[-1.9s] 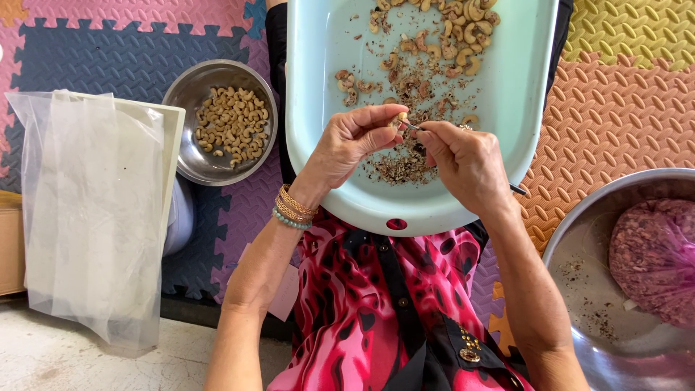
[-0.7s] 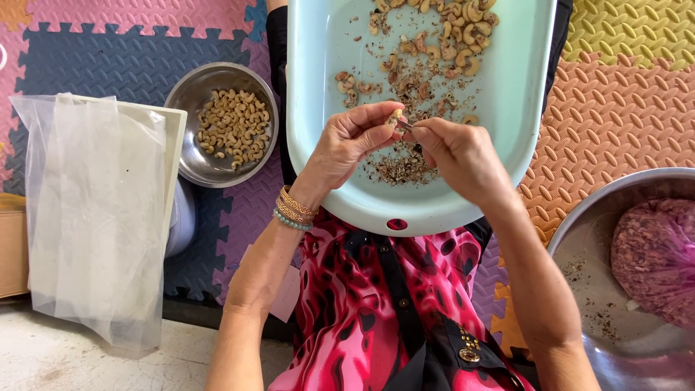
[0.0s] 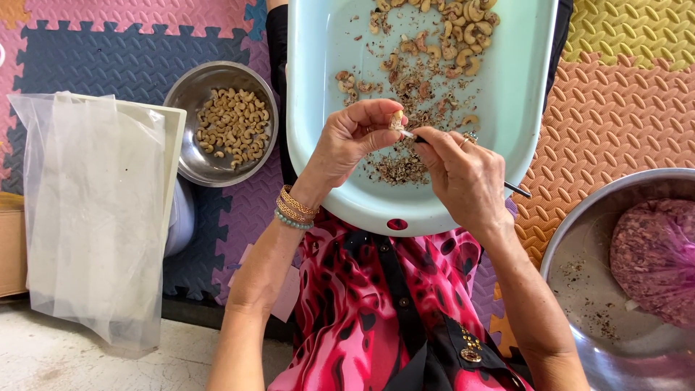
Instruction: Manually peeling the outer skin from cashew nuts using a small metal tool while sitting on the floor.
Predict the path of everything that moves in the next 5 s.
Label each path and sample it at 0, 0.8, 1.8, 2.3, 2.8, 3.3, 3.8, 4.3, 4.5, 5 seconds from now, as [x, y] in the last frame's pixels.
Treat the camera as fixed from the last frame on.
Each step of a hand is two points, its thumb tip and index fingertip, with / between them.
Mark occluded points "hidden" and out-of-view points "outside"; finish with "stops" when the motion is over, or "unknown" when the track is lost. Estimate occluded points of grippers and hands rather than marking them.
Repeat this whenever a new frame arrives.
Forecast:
left hand: [399, 135]/[399, 104] [400, 142]/[399, 114] [398, 137]/[400, 110] [393, 133]/[397, 107] [397, 136]/[400, 108] [399, 137]/[398, 106] [397, 136]/[398, 107] [393, 134]/[397, 110] [390, 132]/[396, 111] [386, 130]/[395, 103]

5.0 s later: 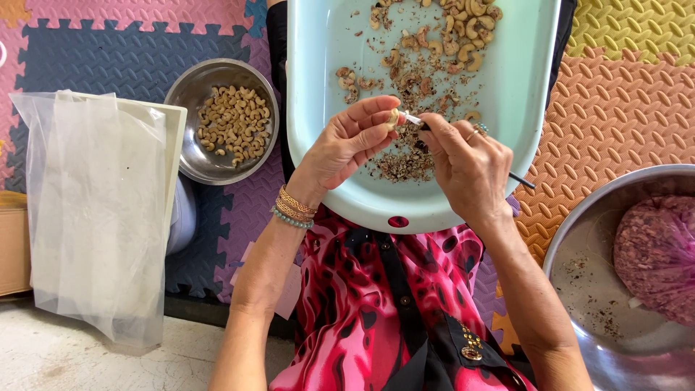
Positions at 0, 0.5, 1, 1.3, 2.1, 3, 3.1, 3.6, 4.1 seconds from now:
small black-handled peeling knife: [425, 126] [415, 136] [415, 134] [413, 131] [412, 134] stops
right hand: [430, 133]/[423, 117] [419, 142]/[412, 128] [420, 140]/[413, 128] [418, 138]/[411, 126] [418, 141]/[411, 127] stops

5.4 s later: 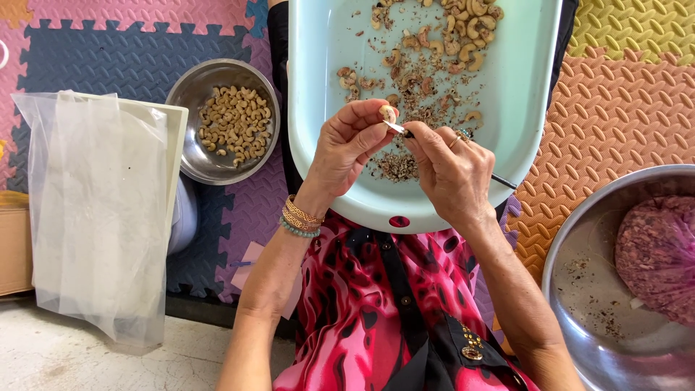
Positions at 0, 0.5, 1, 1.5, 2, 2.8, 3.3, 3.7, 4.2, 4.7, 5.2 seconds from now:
cashew nut: [388, 114] [385, 117] [384, 122] [387, 118] [388, 122] [391, 123] [392, 119] [401, 138] [395, 125] [393, 128] [398, 122]
left hand: [381, 127]/[383, 103] [379, 128]/[381, 106] [377, 130]/[383, 113] [382, 129]/[385, 111] [383, 131]/[387, 117] [380, 128]/[388, 115] [380, 125]/[389, 111] [392, 144]/[400, 128] [388, 134]/[394, 118] [385, 137]/[392, 122] [386, 130]/[394, 112]

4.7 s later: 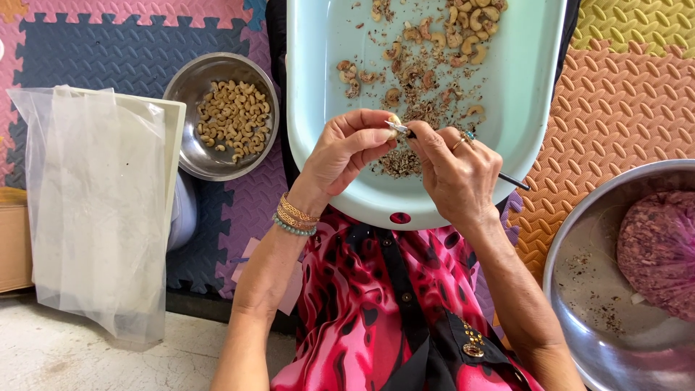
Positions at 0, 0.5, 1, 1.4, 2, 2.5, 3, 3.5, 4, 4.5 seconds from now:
cashew nut: [394, 123] [399, 116] [400, 114] [397, 116] [402, 130] [407, 132] [419, 125] [415, 123] [407, 131] [409, 135]
small black-handled peeling knife: [410, 134] [420, 135] [419, 135] [416, 133] [416, 126] [452, 129] [442, 134] [439, 148] [463, 149] [432, 155]
left hand: [385, 132]/[392, 116] [387, 125]/[395, 107] [388, 123]/[394, 104] [385, 125]/[392, 108] [389, 136]/[396, 120] [394, 136]/[405, 123] [406, 120]/[409, 102] [410, 130]/[414, 110] [415, 154]/[409, 115] [417, 156]/[413, 121]
right hand: [418, 139]/[410, 124] [425, 143]/[419, 130] [426, 142]/[420, 129] [423, 140]/[416, 126] [422, 134]/[417, 122] [420, 129]/[425, 105] [423, 130]/[425, 120] [420, 135]/[422, 127] [444, 144]/[438, 123] [436, 159]/[426, 148]

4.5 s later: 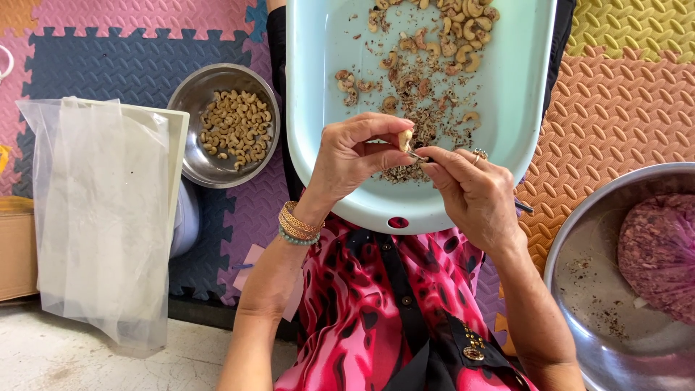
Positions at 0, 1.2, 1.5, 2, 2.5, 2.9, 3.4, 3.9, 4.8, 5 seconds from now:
left hand: [413, 161]/[409, 127] [409, 162]/[404, 131] [408, 161]/[404, 132] [411, 167]/[407, 131] [410, 165]/[402, 130] [409, 163]/[400, 132] [409, 165]/[402, 134] [405, 159]/[403, 134] [401, 162]/[401, 134] [399, 161]/[400, 135]

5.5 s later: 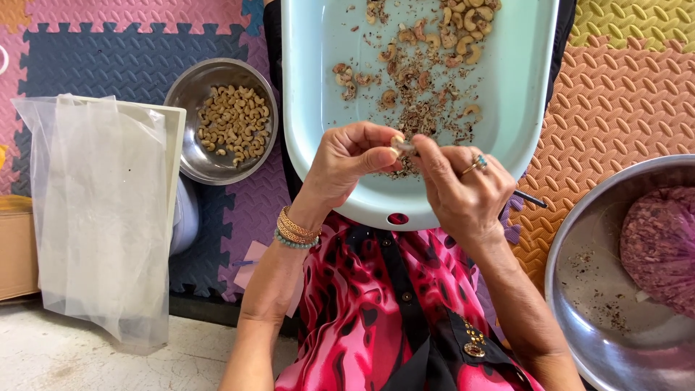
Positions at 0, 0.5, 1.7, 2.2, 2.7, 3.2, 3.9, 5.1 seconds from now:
small black-handled peeling knife: [415, 150] [418, 156] [417, 158] [427, 153] [418, 159] [415, 157] [413, 156] [436, 159]
left hand: [395, 156]/[398, 135] [402, 164]/[398, 132] [402, 163]/[396, 133] [399, 162]/[397, 134] [401, 162]/[398, 130] [397, 159]/[397, 133] [392, 153]/[396, 135] [397, 141]/[405, 131]

